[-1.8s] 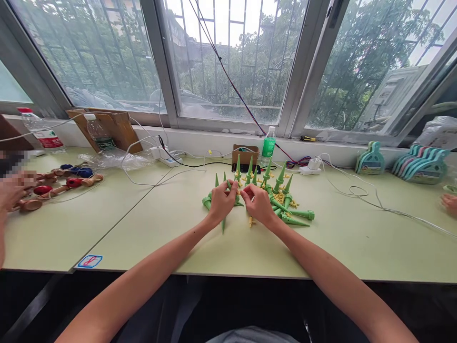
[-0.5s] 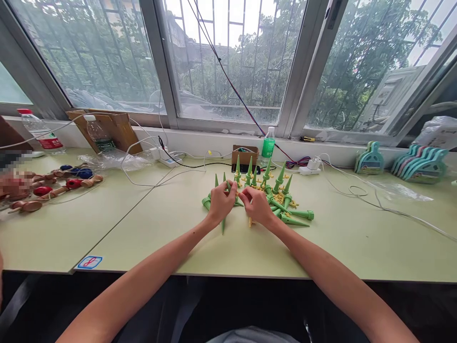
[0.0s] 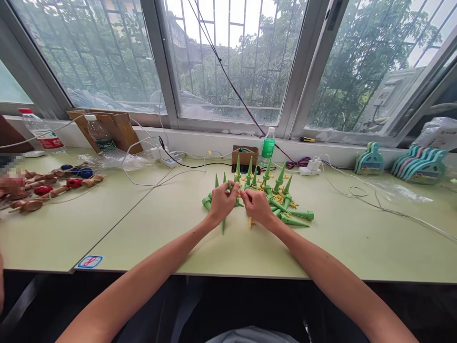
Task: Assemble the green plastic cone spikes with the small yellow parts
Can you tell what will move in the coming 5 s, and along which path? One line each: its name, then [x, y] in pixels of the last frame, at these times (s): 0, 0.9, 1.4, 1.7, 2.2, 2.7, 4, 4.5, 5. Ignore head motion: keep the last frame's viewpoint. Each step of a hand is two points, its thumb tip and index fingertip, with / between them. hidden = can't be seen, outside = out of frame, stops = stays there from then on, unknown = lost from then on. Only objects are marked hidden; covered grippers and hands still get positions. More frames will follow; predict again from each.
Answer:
right hand: [241, 192]/[248, 204] [241, 195]/[242, 200] [241, 194]/[246, 204] [240, 193]/[246, 203] [240, 196]/[243, 201] [240, 194]/[247, 204] [244, 190]/[249, 201] [246, 186]/[252, 199] [248, 185]/[253, 197]

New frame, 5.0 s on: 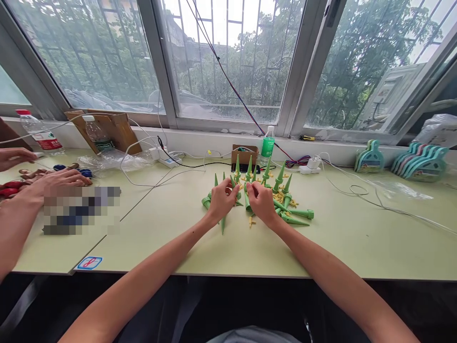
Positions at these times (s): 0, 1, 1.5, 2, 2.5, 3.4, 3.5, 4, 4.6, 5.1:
green plastic cone spike: [233, 184] [234, 194] [234, 195] [235, 196] [236, 195] [242, 205] [242, 205] [243, 206] [240, 195] [241, 189]
left hand: [242, 186]/[238, 189] [244, 191]/[242, 198] [243, 192]/[243, 198] [243, 194]/[241, 199] [242, 193]/[242, 192] [252, 210]/[252, 207] [252, 210]/[252, 207] [250, 210]/[251, 207] [248, 194]/[245, 194] [243, 184]/[242, 186]

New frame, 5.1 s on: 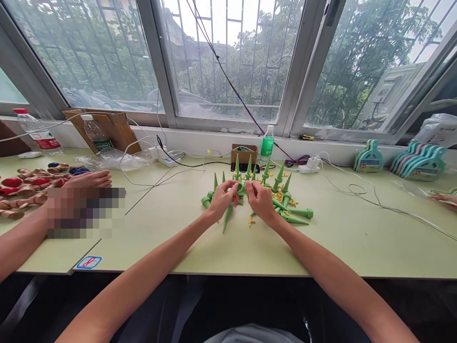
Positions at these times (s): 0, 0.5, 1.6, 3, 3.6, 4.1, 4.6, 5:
green plastic cone spike: [241, 189] [240, 188] [238, 187] [232, 184] [235, 185] stops
left hand: [242, 184]/[241, 186] [245, 185]/[244, 186] [240, 182]/[237, 179] [236, 180]/[232, 184] [240, 183]/[234, 187] [241, 185]/[237, 186] stops
right hand: [248, 183]/[249, 195] [245, 185]/[249, 195] [241, 192]/[243, 198] [244, 209]/[247, 213] [246, 219]/[242, 218] [243, 216]/[239, 213] [244, 213]/[242, 211] [244, 213]/[243, 212]

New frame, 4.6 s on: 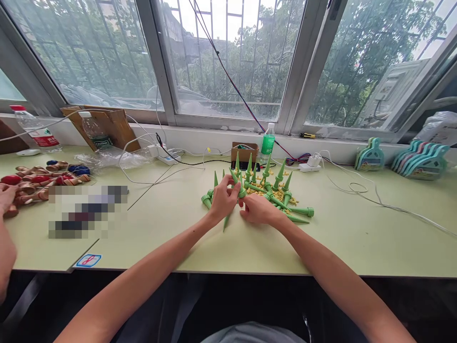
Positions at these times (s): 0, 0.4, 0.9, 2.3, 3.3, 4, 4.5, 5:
right hand: [244, 212]/[242, 210] [244, 212]/[243, 210] [245, 211]/[243, 210] [248, 211]/[243, 211] [247, 211]/[243, 212] [246, 211]/[242, 212] [245, 207]/[246, 213] [246, 202]/[245, 205]

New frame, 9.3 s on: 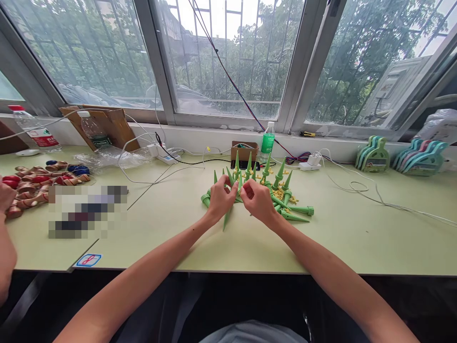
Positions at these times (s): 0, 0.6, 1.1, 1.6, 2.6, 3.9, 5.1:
left hand: [239, 183]/[231, 188] [239, 183]/[231, 188] [240, 184]/[231, 189] [240, 186]/[232, 189] [240, 185]/[231, 189] [241, 183]/[234, 188] [243, 185]/[241, 186]

